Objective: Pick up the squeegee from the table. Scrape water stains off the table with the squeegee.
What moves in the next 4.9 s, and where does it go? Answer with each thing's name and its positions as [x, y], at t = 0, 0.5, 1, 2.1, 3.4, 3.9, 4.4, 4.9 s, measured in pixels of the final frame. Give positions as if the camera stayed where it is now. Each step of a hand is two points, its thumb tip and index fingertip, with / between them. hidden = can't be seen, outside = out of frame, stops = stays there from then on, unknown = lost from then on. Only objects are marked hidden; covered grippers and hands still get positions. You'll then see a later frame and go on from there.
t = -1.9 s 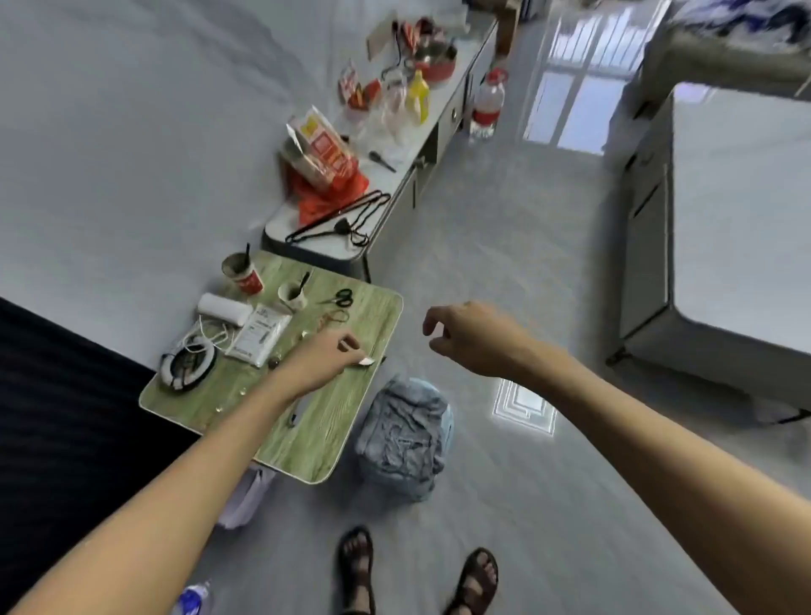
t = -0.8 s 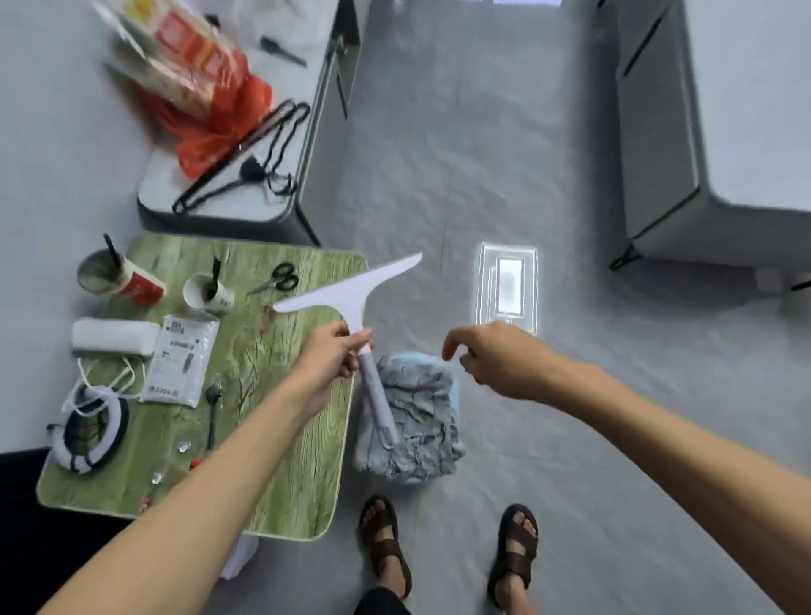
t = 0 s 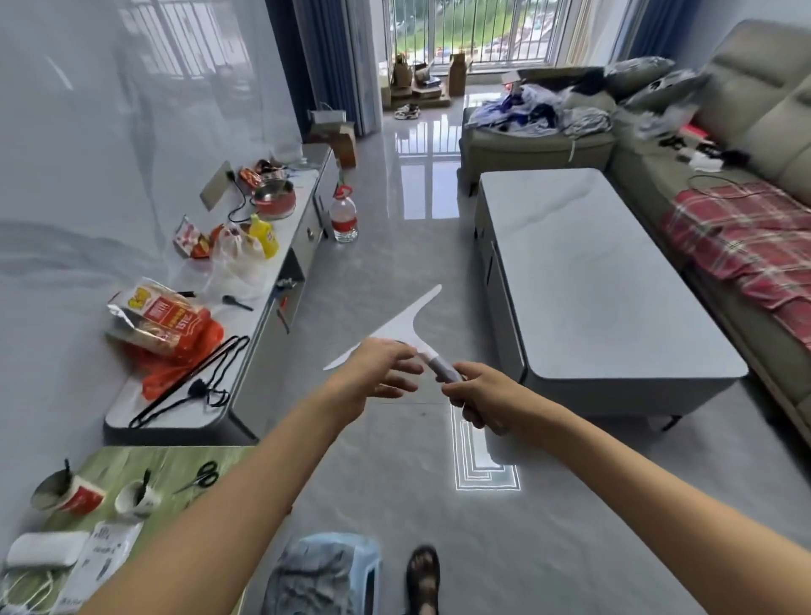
white squeegee with grey handle: [408, 339] [483, 231] [472, 153] [501, 135] [519, 183] [495, 166] [536, 183] [502, 164]
left hand: [413, 346]/[418, 350] [453, 222]/[450, 225] [452, 152]/[450, 156] [476, 125]/[479, 123] [490, 168]/[494, 171] [487, 167]/[491, 169] [492, 169]/[496, 172] [495, 164]/[497, 165]
right hand: [447, 387]/[446, 388] [495, 246]/[503, 266] [481, 162]/[488, 177] [505, 137]/[507, 146] [523, 179]/[522, 185] [500, 167]/[501, 171] [538, 178]/[536, 187] [507, 166]/[510, 170]

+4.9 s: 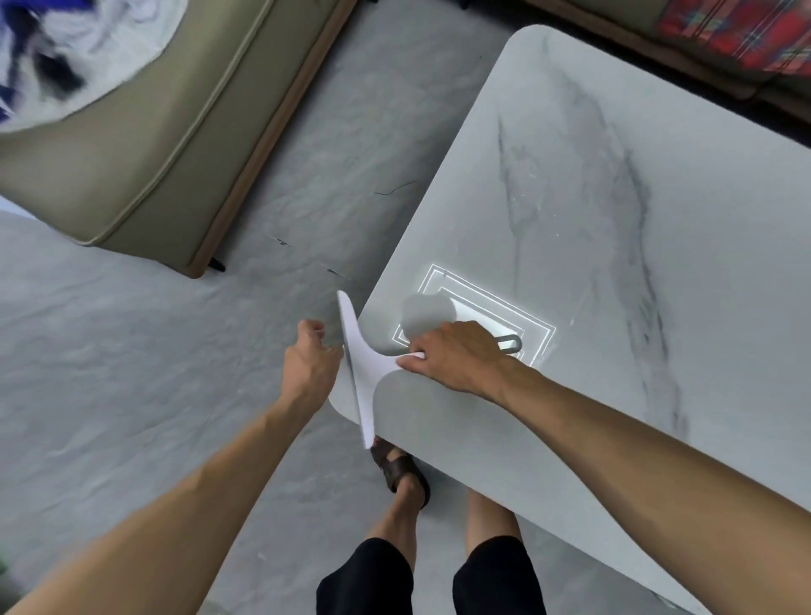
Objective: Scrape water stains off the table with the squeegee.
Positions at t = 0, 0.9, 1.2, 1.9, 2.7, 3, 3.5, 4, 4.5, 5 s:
white squeegee with grey handle: [381, 364] [435, 286] [517, 230] [555, 45] [641, 81] [646, 90] [808, 209] [792, 246] [796, 117] [689, 294]
left hand: [328, 348]/[319, 326] [386, 275]/[372, 251] [414, 269]/[403, 240] [496, 256]/[443, 198] [503, 236]/[479, 185] [519, 233]/[499, 189] [517, 225]/[494, 188] [514, 225]/[498, 188] [514, 226]/[500, 185] [520, 242]/[505, 195]
right hand: [402, 354]/[438, 365] [456, 275]/[490, 286] [544, 229]/[558, 252] [573, 79]/[562, 66] [676, 105]/[658, 77] [679, 120]/[658, 93] outside [791, 288]/[796, 263] [779, 146]/[776, 140] [719, 347]/[712, 306]

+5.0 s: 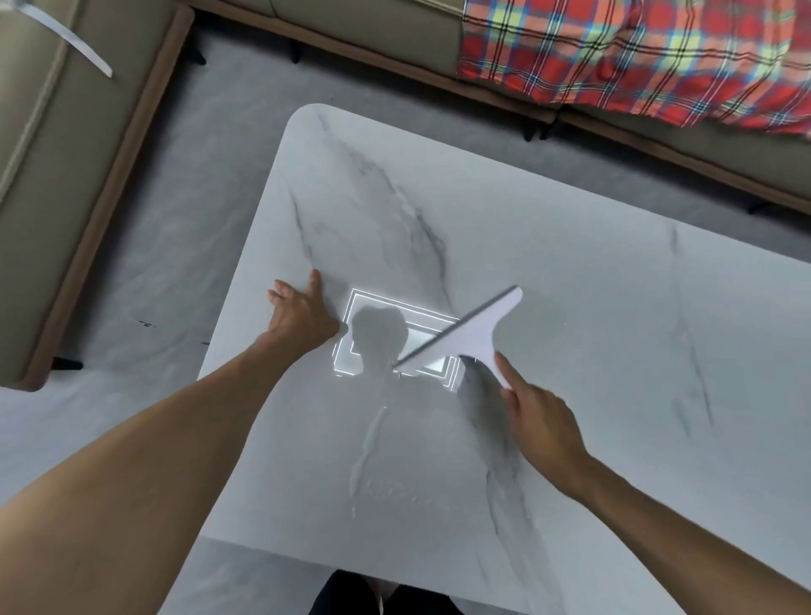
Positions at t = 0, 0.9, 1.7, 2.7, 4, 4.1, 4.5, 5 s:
white squeegee with grey handle: [479, 344] [357, 422] [271, 547] [184, 540] [364, 567] [394, 554] [520, 539] [344, 478]
left hand: [328, 319]/[310, 271] [274, 440]/[261, 394] [234, 512]/[219, 477] [162, 529]/[142, 511] [312, 524]/[306, 491] [331, 531]/[325, 495] [325, 522]/[320, 488] [273, 504]/[258, 472]
right hand: [507, 390]/[498, 351] [400, 437]/[381, 411] [304, 547]/[286, 529] [214, 527]/[235, 522] [391, 571]/[385, 546] [432, 562]/[425, 536] [545, 557]/[533, 532] [366, 484]/[365, 468]

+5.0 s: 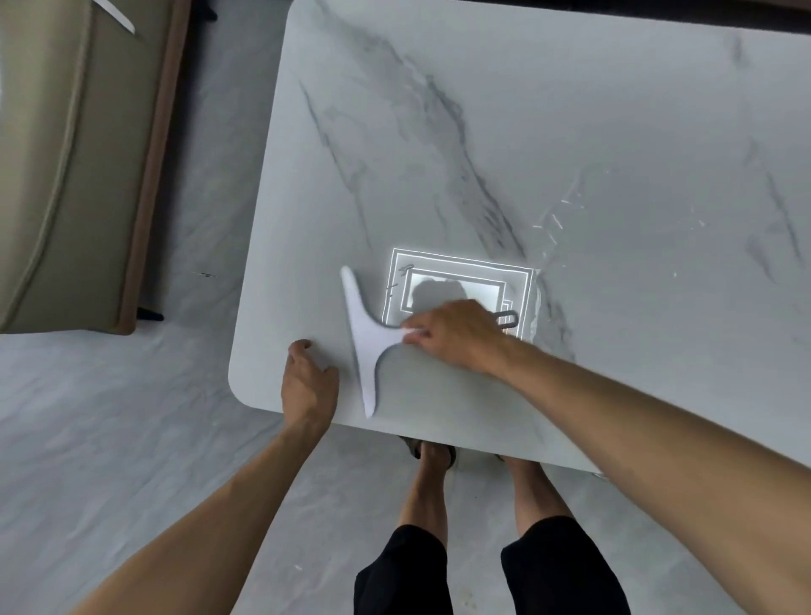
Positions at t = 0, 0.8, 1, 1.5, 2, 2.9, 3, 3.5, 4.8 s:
white squeegee with grey handle: [384, 336] [677, 321] [577, 376] [586, 410] [716, 382] [775, 381] [689, 409] [569, 382] [592, 243]
left hand: [324, 370]/[308, 345] [461, 373]/[457, 340] [451, 381]/[435, 352] [499, 421]/[467, 376] [518, 411]/[488, 376] [507, 397]/[480, 363] [478, 395]/[459, 370] [423, 373]/[402, 345] [476, 296]/[437, 257]
right hand: [405, 336]/[404, 330] [729, 340]/[707, 333] [616, 383]/[599, 361] [627, 405]/[614, 397] [768, 381]/[747, 374] outside/[797, 376] [734, 400]/[713, 392] [607, 361]/[592, 358] [628, 239]/[612, 236]

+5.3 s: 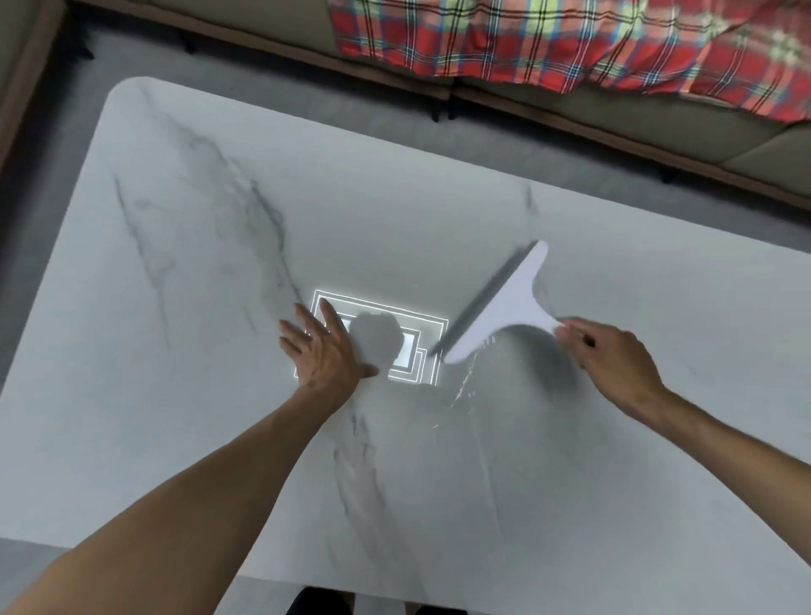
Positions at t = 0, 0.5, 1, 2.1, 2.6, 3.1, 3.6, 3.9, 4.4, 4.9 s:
white squeegee with grey handle: [527, 311] [401, 177] [538, 274] [599, 211] [611, 354] [511, 256] [601, 405] [629, 443] [392, 589] [541, 463]
left hand: [380, 367]/[319, 303] [383, 367]/[324, 302] [384, 364]/[320, 301] [390, 382]/[374, 330] [394, 386]/[374, 346] [395, 383]/[377, 346] [371, 469]/[370, 440] [374, 507]/[372, 476] [339, 550]/[321, 511] [433, 549]/[426, 506]
right hand: [553, 317]/[547, 319] [424, 207]/[412, 181] [577, 295]/[563, 264] [611, 232]/[594, 226] [629, 379]/[619, 349] [528, 289]/[518, 265] [646, 444]/[628, 412] [672, 472]/[655, 442] [420, 579]/[406, 554] [580, 474]/[563, 457]

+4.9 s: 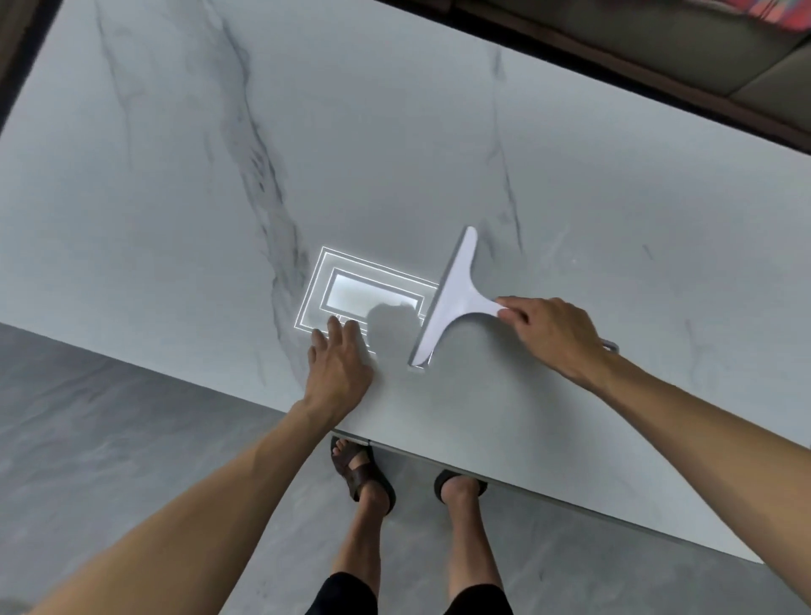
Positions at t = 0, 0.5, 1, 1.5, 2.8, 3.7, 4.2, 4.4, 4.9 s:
white squeegee with grey handle: [470, 302] [546, 321] [418, 406] [509, 414] [632, 415] [671, 451] [607, 461] [700, 436] [528, 450]
left hand: [353, 367]/[354, 334] [350, 376]/[347, 342] [344, 416]/[339, 380] [339, 408]/[332, 376] [466, 411]/[459, 381] [482, 436]/[479, 411] [476, 434]/[472, 411] [481, 429]/[471, 408] [449, 391]/[437, 375]
right hand: [504, 308]/[494, 301] [571, 338]/[559, 329] [450, 413]/[451, 410] [532, 427]/[521, 409] [672, 432]/[652, 411] [707, 455]/[677, 442] [642, 464]/[623, 451] [741, 441]/[717, 426] [554, 441]/[533, 429]

